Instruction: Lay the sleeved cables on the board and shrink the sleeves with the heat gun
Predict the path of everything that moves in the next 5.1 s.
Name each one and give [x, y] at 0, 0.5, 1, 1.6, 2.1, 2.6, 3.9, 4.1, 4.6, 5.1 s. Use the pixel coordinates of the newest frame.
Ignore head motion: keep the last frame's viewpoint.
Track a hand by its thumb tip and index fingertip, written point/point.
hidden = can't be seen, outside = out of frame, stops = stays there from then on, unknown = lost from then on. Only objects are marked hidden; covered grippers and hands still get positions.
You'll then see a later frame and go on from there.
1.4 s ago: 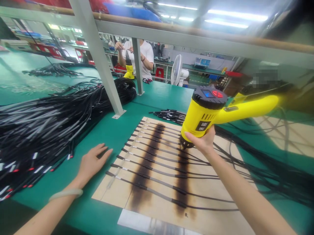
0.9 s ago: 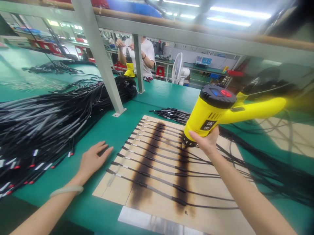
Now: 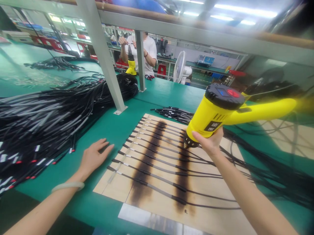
yellow heat gun: [216, 116] [217, 117] [208, 122] [219, 121] [221, 122] [222, 122] [223, 126] [223, 127] [224, 127] [225, 128]
right hand: [191, 132]/[204, 120] [192, 134]/[205, 121] [187, 140]/[199, 126] [195, 139]/[210, 125] [195, 140]/[209, 126] [195, 140]/[211, 126] [195, 146]/[209, 130] [196, 146]/[211, 130] stops

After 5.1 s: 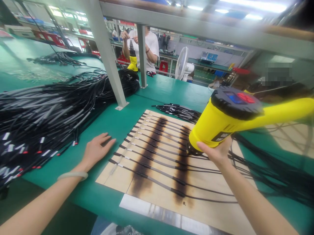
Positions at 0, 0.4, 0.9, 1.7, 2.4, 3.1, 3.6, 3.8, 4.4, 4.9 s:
yellow heat gun: [225, 123] [227, 124] [220, 134] [229, 132] [230, 133] [229, 132] [230, 132] [230, 133] [231, 132] [228, 138]
right hand: [196, 141]/[211, 125] [197, 143]/[212, 127] [190, 154]/[201, 139] [196, 151]/[210, 138] [197, 152]/[209, 139] [197, 152]/[209, 138] [198, 152]/[211, 137] [198, 151]/[212, 137] [195, 155]/[207, 143] [195, 159]/[207, 145]

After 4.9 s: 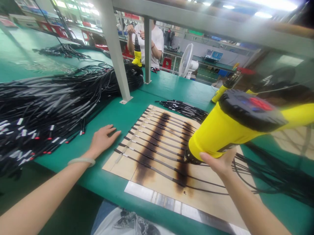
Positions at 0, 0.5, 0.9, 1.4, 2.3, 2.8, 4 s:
yellow heat gun: [231, 129] [233, 127] [234, 124] [231, 124] [231, 127] [233, 128] [238, 134]
right hand: [198, 148]/[210, 136] [202, 146]/[214, 132] [201, 145]/[213, 132] [201, 146]/[212, 133] [200, 146]/[213, 133] [201, 146]/[212, 133] [199, 159]/[207, 150]

